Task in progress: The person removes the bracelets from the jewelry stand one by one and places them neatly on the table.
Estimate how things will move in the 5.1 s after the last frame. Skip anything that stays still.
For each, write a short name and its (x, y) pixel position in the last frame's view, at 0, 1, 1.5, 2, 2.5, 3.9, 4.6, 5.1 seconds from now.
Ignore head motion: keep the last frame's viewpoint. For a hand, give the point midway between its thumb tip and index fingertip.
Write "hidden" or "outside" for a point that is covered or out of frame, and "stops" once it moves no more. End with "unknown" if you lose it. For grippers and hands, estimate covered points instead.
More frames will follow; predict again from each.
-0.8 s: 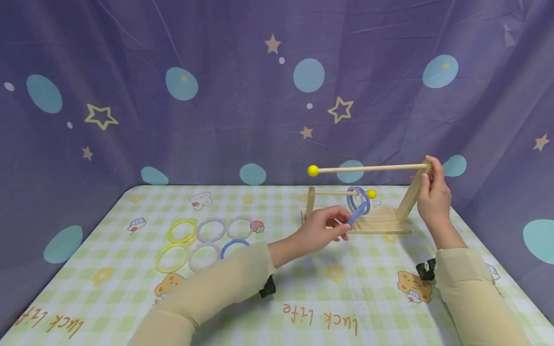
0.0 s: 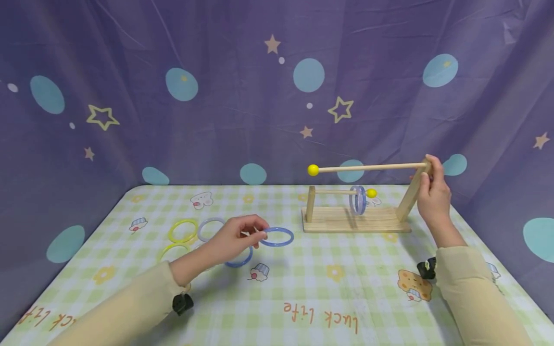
blue bracelet: (276, 236) (197, 251) (178, 275) (167, 293) (165, 298) (164, 289) stops
left hand: (263, 234) (183, 245) (169, 264) (164, 276) (166, 283) (164, 272) (232, 252) (286, 237)

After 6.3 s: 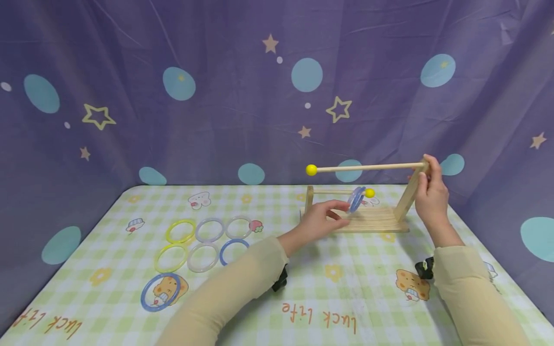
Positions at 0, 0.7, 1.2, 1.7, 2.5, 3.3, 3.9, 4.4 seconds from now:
blue bracelet: (358, 199) (358, 199) (362, 199) (362, 198) (378, 221) (345, 239) (306, 239) (272, 240)
left hand: (344, 214) (350, 210) (358, 207) (359, 205) (368, 214) (338, 230) (299, 229) (264, 231)

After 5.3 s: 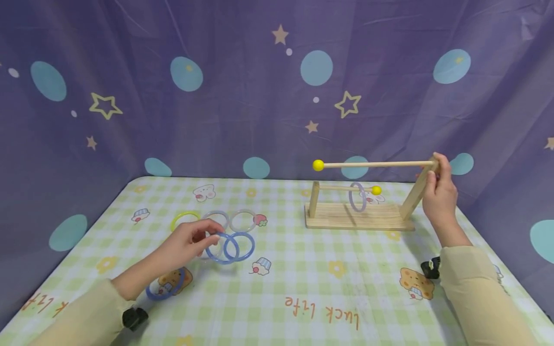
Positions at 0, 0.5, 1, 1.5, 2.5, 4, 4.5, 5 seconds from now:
blue bracelet: (221, 248) (214, 268) (210, 283) (209, 291) (204, 287) (201, 282) stops
left hand: (216, 235) (212, 254) (215, 268) (217, 277) (209, 272) (239, 253) (301, 227) (336, 205)

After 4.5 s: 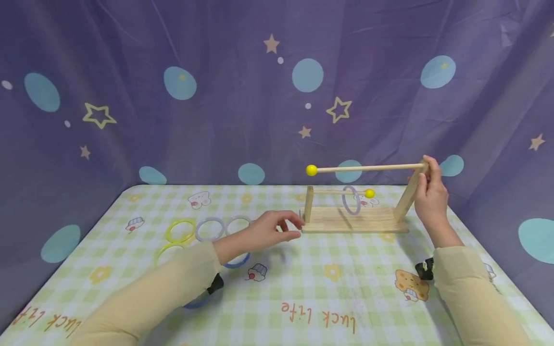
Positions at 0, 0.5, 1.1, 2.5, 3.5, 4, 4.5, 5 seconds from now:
pale lavender bracelet: (351, 200) (351, 200) (352, 199) (357, 200) (371, 202) (367, 210) (349, 219) (316, 225)
left hand: (296, 231) (330, 209) (344, 204) (356, 205) (363, 207) (356, 218) (333, 224) (302, 229)

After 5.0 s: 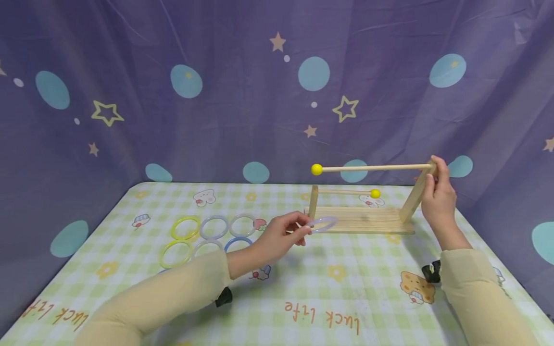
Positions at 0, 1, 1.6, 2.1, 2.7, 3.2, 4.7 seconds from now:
pale lavender bracelet: (320, 225) (272, 244) (258, 272) (255, 292) (256, 295) (247, 289) (236, 284)
left hand: (306, 229) (263, 236) (252, 261) (257, 275) (260, 279) (251, 274) (240, 269)

